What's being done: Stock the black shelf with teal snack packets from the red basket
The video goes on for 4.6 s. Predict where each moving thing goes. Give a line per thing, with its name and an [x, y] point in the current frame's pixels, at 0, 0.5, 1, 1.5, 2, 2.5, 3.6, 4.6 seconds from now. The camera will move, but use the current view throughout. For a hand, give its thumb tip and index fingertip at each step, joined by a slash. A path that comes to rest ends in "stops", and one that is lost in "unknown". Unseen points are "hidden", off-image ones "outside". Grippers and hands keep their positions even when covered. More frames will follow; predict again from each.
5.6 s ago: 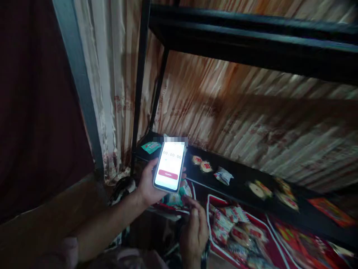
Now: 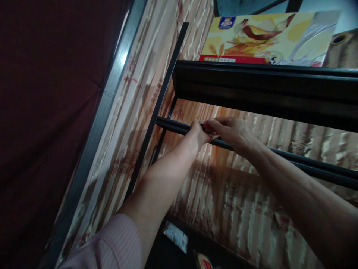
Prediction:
white snack packet with striped edges: [176, 236] [176, 236] [176, 236] [176, 236] [170, 227] [163, 236] [164, 234] [167, 238]
left hand: [200, 121]/[207, 121] [175, 154]/[181, 154] [156, 238]/[158, 237] [160, 260]/[160, 259] [159, 243]/[163, 243] [158, 238]/[159, 235] [161, 241]/[160, 239] [159, 242]/[156, 234]
right hand: [207, 120]/[203, 126] [203, 131]/[200, 135] [186, 241]/[181, 239] outside [171, 235]/[174, 224] [164, 243]/[167, 237] [165, 237]/[164, 240] [165, 247]/[167, 242]

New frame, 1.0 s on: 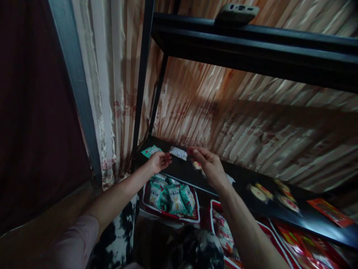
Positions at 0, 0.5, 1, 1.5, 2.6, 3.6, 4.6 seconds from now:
white snack packet with striped edges: [178, 153] [178, 153] [176, 149] [172, 155] [172, 153] [175, 155] [179, 161]
left hand: [166, 154]/[168, 153] [171, 165]/[171, 164] [169, 158]/[172, 157] [168, 156]/[169, 154] [171, 157]/[169, 156] [169, 157]/[166, 154] [179, 162]/[180, 165]
right hand: [193, 150]/[188, 150] [186, 177]/[182, 178] [178, 154]/[180, 148] [173, 158]/[175, 155] [173, 154]/[173, 156] [174, 159]/[175, 156] [175, 167]/[182, 159]

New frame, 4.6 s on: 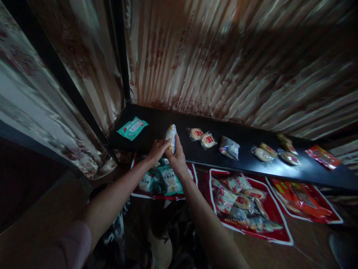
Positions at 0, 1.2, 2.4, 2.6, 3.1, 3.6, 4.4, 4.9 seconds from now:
white snack packet with striped edges: [171, 139] [190, 138] [201, 138] [204, 141] stops
teal snack packet: [133, 128] [135, 127] [154, 135] [155, 136] [155, 133] [155, 126] [155, 132] [162, 132]
left hand: [171, 140]/[174, 143] [144, 139]/[139, 127] [154, 147]/[157, 137] [152, 147]/[158, 139] [153, 134]/[149, 120] [154, 128]/[152, 130] [152, 131]/[151, 132] [155, 131]/[152, 127]
right hand: [166, 148]/[176, 134] [186, 144]/[190, 135] [194, 145]/[201, 135] [176, 146]/[178, 132] [160, 137]/[159, 132] [160, 129]/[159, 130] [158, 133]/[156, 135] [165, 133]/[163, 133]

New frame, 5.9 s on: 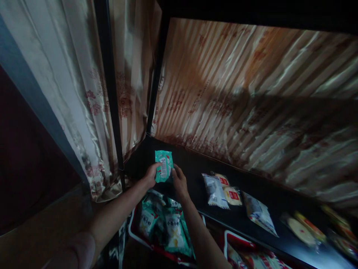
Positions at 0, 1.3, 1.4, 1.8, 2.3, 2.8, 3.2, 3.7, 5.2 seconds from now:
teal snack packet: [163, 166] [161, 143] [161, 143] [160, 141] [158, 138] [157, 137] [156, 137] [154, 137] [154, 139]
left hand: [162, 164]/[165, 165] [158, 149]/[158, 146] [158, 151]/[158, 146] [155, 149]/[156, 144] [154, 148]/[155, 144] [153, 148]/[154, 143] [151, 147]/[153, 142] [151, 149]/[153, 144] [161, 184]/[168, 184]
right hand: [172, 169]/[172, 165] [162, 151]/[161, 151] [162, 151]/[162, 151] [162, 148]/[161, 148] [161, 144]/[161, 143] [160, 142]/[160, 141] [159, 142]/[159, 141] [158, 142]/[161, 139] [170, 183]/[166, 178]

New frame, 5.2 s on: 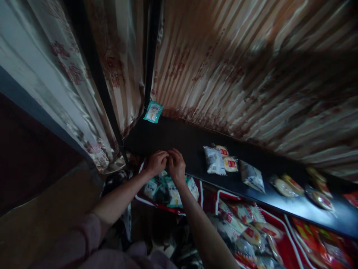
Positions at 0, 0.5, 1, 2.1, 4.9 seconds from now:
teal snack packet: [173, 193] [173, 193] [176, 189] [174, 188] [164, 200]
left hand: [164, 158]/[171, 157] [165, 190]/[171, 182] [174, 193]/[179, 183] [170, 192]/[166, 182] [170, 186]/[168, 185]
right hand: [173, 157]/[169, 152] [189, 196]/[187, 187] [180, 199]/[180, 191] [177, 194]/[180, 186] [171, 202]/[168, 194]

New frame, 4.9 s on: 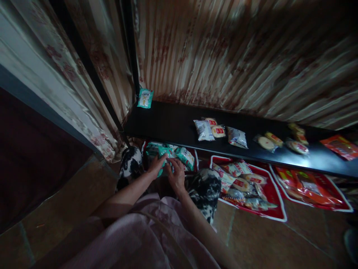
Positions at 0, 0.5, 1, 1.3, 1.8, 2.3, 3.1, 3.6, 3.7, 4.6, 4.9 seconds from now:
teal snack packet: [164, 164] [165, 162] [162, 166] [161, 168] [164, 168] [165, 162] [166, 147] [170, 150] [171, 151] [167, 154] [162, 143]
left hand: [167, 154]/[167, 155] [163, 152]/[166, 154] [160, 154]/[160, 157] [158, 155]/[159, 158] [162, 155]/[164, 156] [166, 157]/[165, 156] [167, 150]/[161, 146] [163, 150]/[166, 147] [163, 153]/[167, 148] [163, 152]/[161, 150] [159, 144]/[158, 142]
right hand: [169, 164]/[167, 160] [173, 162]/[170, 161] [172, 165]/[170, 163] [171, 167]/[168, 166] [174, 161]/[170, 167] [176, 155]/[172, 157] [172, 154]/[171, 152] [171, 156]/[171, 153] [170, 156]/[169, 154] [169, 153]/[167, 152] [163, 150]/[163, 149]

